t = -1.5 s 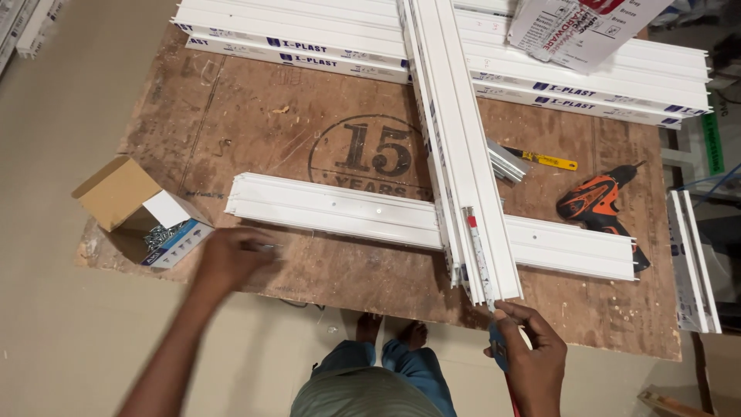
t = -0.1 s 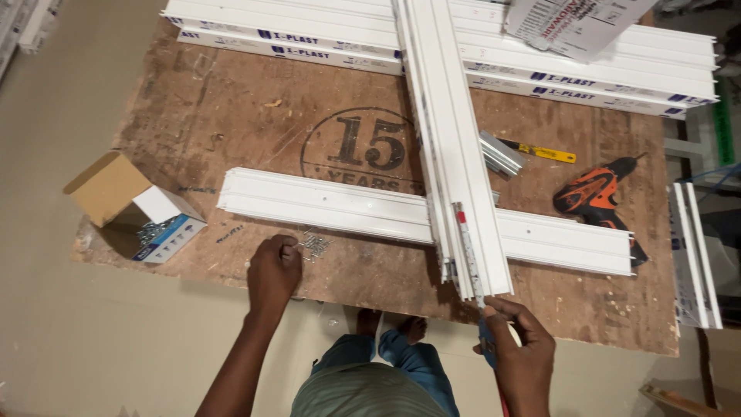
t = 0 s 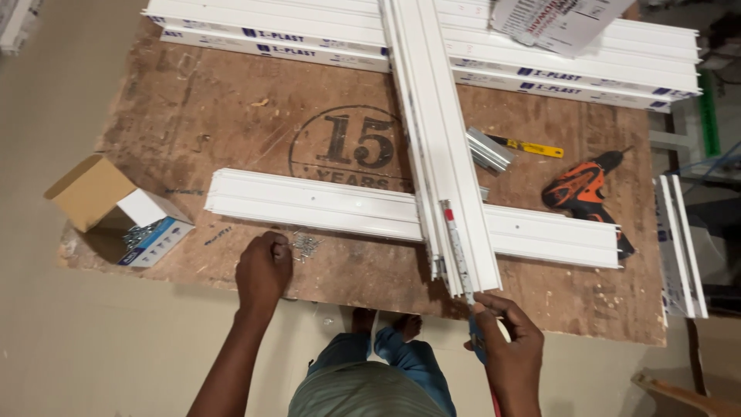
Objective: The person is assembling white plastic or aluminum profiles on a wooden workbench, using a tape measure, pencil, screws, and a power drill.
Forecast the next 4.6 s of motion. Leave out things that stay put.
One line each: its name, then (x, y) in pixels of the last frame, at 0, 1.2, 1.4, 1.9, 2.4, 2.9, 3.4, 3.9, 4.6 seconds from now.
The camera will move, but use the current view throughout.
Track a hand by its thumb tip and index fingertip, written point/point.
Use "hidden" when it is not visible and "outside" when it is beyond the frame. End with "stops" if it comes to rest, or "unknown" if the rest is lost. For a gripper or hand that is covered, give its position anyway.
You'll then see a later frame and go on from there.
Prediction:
tape measure: (480, 336) (495, 306) (498, 304) (494, 302) (496, 299) (499, 302) (645, 274) (632, 277) (613, 294)
long white plastic profile: (431, 102) (431, 102) (431, 102) (431, 102) (423, 97) (421, 95) (421, 94) (418, 91) (419, 82)
small metal screw: hidden (324, 238) (355, 222) (449, 175) (453, 181) (452, 182) hidden hidden hidden
left hand: (281, 246)/(283, 239) (319, 245)/(320, 238) (365, 233)/(367, 220) (444, 186)/(450, 176) (448, 191)/(460, 147) (443, 195)/(464, 153) (447, 195)/(467, 152) (444, 196)/(463, 156) (447, 196)/(462, 156)
right hand: (480, 308)/(477, 299) (489, 307)/(490, 297) (487, 307)/(489, 297) (485, 308)/(489, 300) (485, 306)/(490, 298) (490, 311)/(494, 301) (641, 277)/(681, 277) (624, 278)/(668, 272) (579, 215)/(609, 158)

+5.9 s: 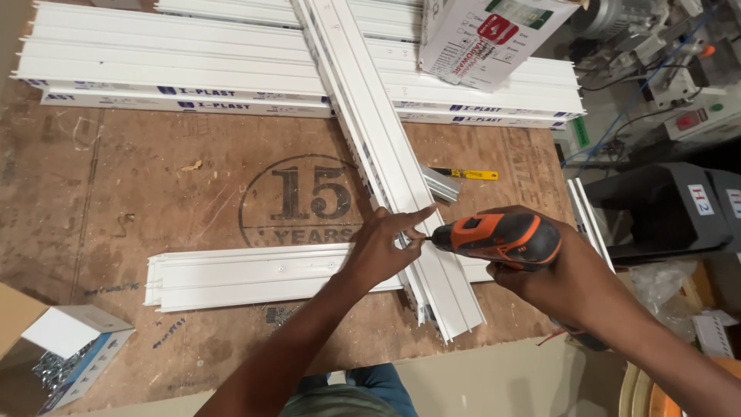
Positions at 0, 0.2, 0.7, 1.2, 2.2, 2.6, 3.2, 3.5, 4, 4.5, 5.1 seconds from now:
orange and black cordless drill: (506, 239) (501, 229) (510, 214) (532, 211) (523, 197) (520, 199) (514, 202) (514, 206) (477, 221) (474, 224) (489, 238)
left hand: (418, 245)/(434, 205) (416, 246)/(435, 206) (432, 201)/(439, 183) (521, 202)/(548, 196) (516, 200)/(534, 196) (513, 202)/(533, 196) (506, 202)/(529, 197) (509, 207)/(526, 200) (409, 220)/(414, 185) (257, 351)/(261, 339) (267, 349)/(268, 342)
right hand: (487, 273)/(481, 227) (483, 264)/(470, 222) (477, 253)/(472, 224) (475, 255)/(475, 223) (487, 263)/(492, 237) (483, 264)/(493, 232) (482, 264)/(492, 235) (478, 264)/(485, 236) (476, 258)/(457, 226) (486, 255)/(469, 219) (486, 260)/(453, 219)

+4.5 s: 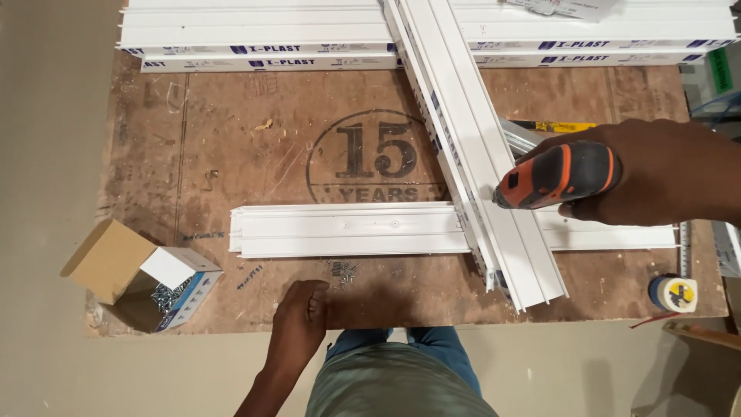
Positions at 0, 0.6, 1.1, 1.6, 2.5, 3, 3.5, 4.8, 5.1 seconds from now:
orange and black cordless drill: (560, 176) (573, 194) (622, 171) (640, 143) (592, 102) (586, 95) (604, 71) (579, 67) (593, 78)
small metal screw: hidden hidden (419, 220) (485, 151) (482, 147) (481, 146) hidden hidden hidden
left hand: (321, 294)/(325, 284) (330, 292)/(331, 287) (414, 228)/(419, 220) (476, 155)/(484, 137) (457, 155)/(490, 124) (458, 152)/(488, 123) (611, 59)/(626, 65) (581, 56)/(603, 63) (583, 55)/(601, 66)
right hand: (571, 215)/(555, 173) (572, 222)/(534, 173) (594, 219)/(583, 160) (569, 205)/(575, 166) (548, 171)/(555, 142) (553, 166)/(558, 139) (540, 156)/(557, 130) (540, 151)/(554, 123) (533, 152)/(542, 121)

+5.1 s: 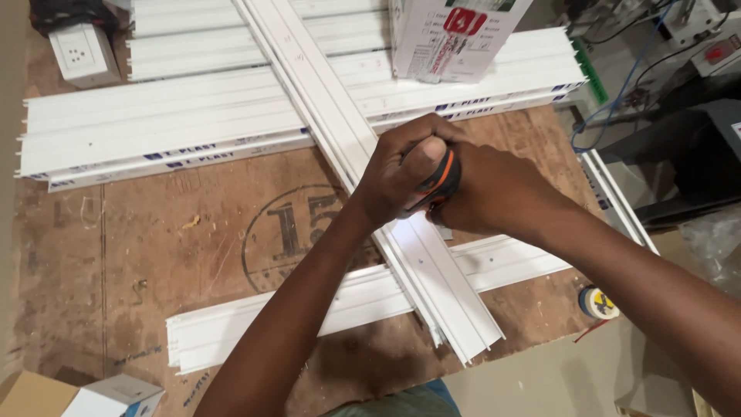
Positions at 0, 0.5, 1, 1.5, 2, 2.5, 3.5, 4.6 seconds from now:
orange and black cordless drill: (438, 180) (441, 178) (439, 178) (440, 178) (509, 182) (509, 249) (521, 252) (521, 252)
long white plastic profile: (348, 141) (348, 141) (348, 141) (348, 141) (354, 138) (346, 134) (328, 125) (360, 164)
left hand: (436, 152)/(463, 146) (440, 154)/(466, 150) (437, 156)/(463, 150) (441, 158)/(462, 148) (373, 160)/(336, 146) (377, 158)/(330, 168) (361, 170)/(397, 168) (259, 284)/(262, 274)
right hand: (435, 220)/(437, 190) (436, 220)/(440, 191) (436, 220)/(439, 193) (437, 218)/(445, 184) (502, 221)/(489, 151) (516, 281)/(521, 223) (410, 305)/(426, 225) (414, 281)/(434, 234)

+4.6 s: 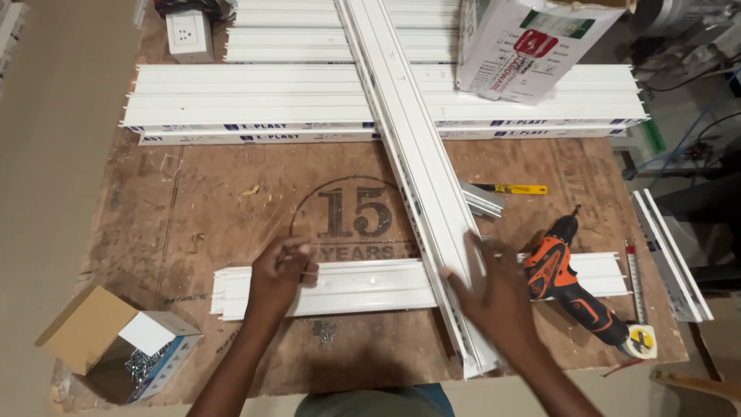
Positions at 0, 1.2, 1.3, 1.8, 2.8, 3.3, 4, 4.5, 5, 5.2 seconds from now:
long white plastic profile: (417, 156) (424, 150) (424, 150) (424, 150) (430, 150) stops
short metal reinforcement channel: hidden hidden (484, 206) (508, 214) (510, 393) (514, 407) (508, 398) (511, 382) hidden hidden
left hand: (307, 250)/(311, 243) (270, 309)/(272, 301) (273, 308)/(274, 300) (302, 298)/(305, 289) (523, 282)/(508, 272) (527, 298)/(513, 290) stops
right hand: (451, 273)/(478, 231) (483, 239)/(479, 224) (487, 237)/(488, 217) (538, 228)/(538, 212) outside outside outside/(520, 406) (521, 389)/(515, 375) (513, 380)/(515, 372) (512, 377)/(513, 372)

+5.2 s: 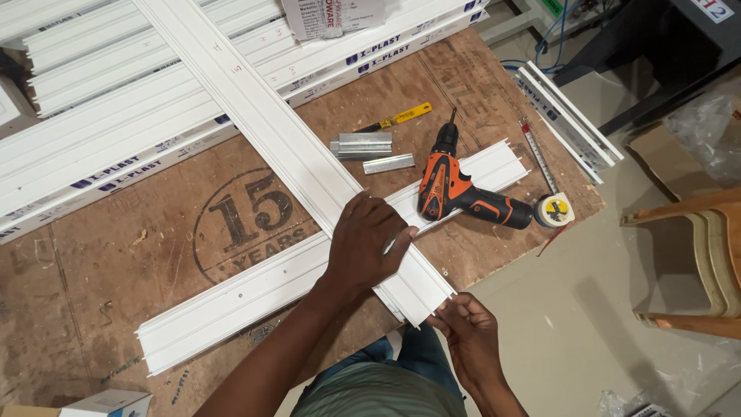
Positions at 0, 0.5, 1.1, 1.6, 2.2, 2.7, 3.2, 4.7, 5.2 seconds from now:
tape measure: (555, 210) (555, 210) (555, 210) (551, 204) (578, 297) (578, 408) (559, 415) (504, 363) (478, 335)
right hand: (446, 305)/(445, 301) (440, 303)/(439, 297) (569, 207)/(580, 205) (536, 207)/(559, 179) (588, 284)/(574, 265) (553, 387)/(559, 372) (533, 393)/(544, 373) (484, 349)/(490, 332) (460, 327)/(465, 312)

